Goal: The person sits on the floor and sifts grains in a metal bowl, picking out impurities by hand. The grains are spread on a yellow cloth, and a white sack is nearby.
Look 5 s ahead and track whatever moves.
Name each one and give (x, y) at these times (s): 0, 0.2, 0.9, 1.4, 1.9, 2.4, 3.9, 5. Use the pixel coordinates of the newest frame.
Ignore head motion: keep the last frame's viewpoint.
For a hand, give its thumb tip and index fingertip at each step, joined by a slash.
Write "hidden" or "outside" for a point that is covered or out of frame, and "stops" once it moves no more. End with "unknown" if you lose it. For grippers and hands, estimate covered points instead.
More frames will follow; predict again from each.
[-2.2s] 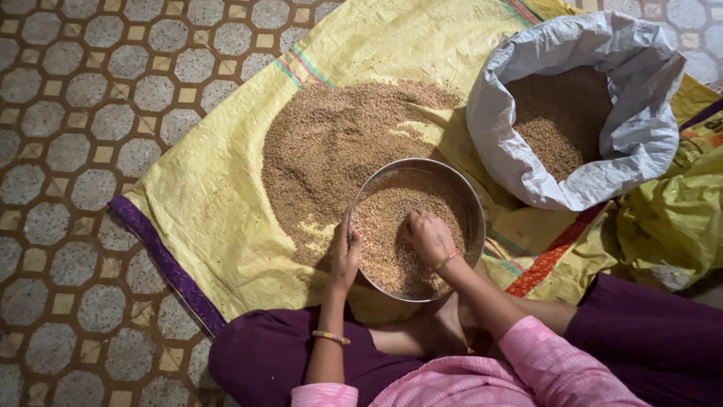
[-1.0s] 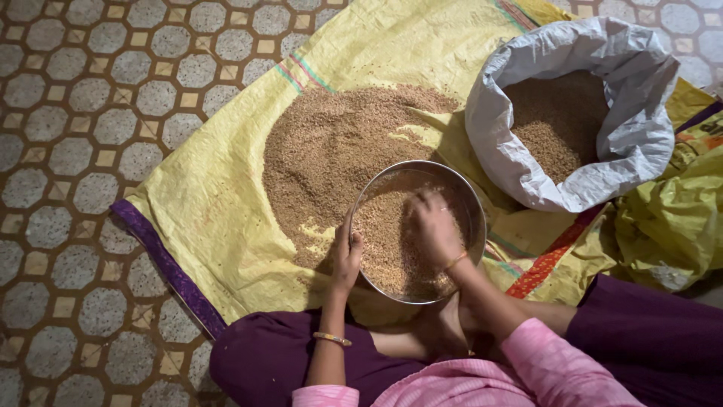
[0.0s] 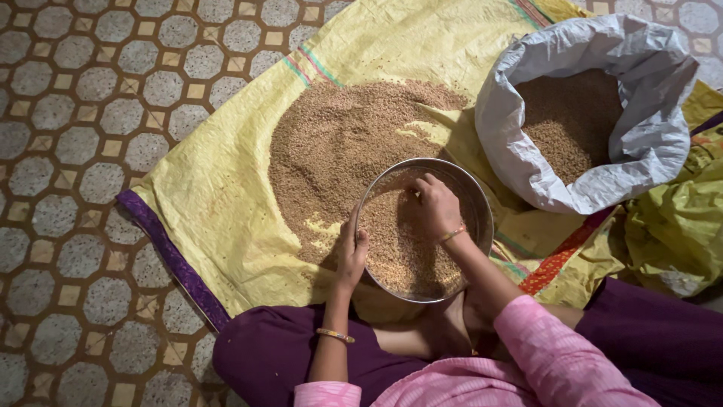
round metal sieve bowl: (425, 230) (425, 230) (424, 230) (423, 230) (392, 188) (422, 237) (428, 236) (428, 236)
left hand: (363, 231)/(355, 202) (363, 231)/(357, 203) (363, 230)/(356, 204) (362, 230)/(355, 204) (341, 228)/(339, 220) (362, 227)/(352, 208) (365, 233)/(358, 208) (363, 232)/(361, 206)
right hand: (410, 197)/(410, 190) (397, 196)/(395, 191) (424, 197)/(429, 201) (422, 220)/(422, 213) (447, 190)/(460, 170) (465, 196)/(462, 188) (406, 237)/(404, 228) (399, 205)/(395, 193)

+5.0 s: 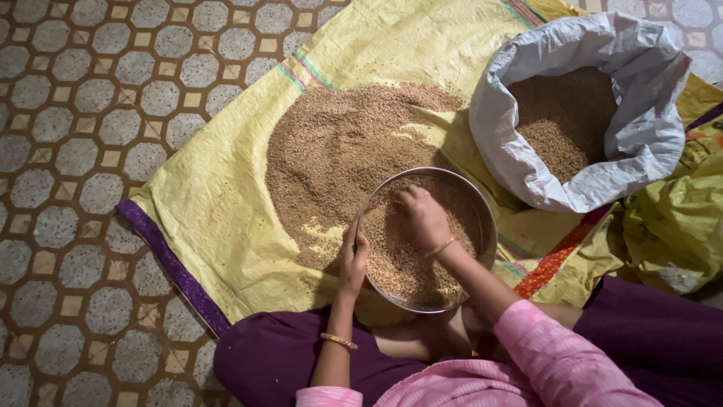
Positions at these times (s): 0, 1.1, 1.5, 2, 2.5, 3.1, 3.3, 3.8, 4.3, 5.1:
right hand: (397, 208)/(393, 197) (415, 197)/(417, 187) (406, 199)/(414, 193) (401, 216)/(403, 206) (390, 231)/(383, 217) (382, 245)/(375, 232) (390, 235)/(387, 228) (377, 234)/(381, 227) (377, 233)/(383, 221) (380, 248)/(375, 241)

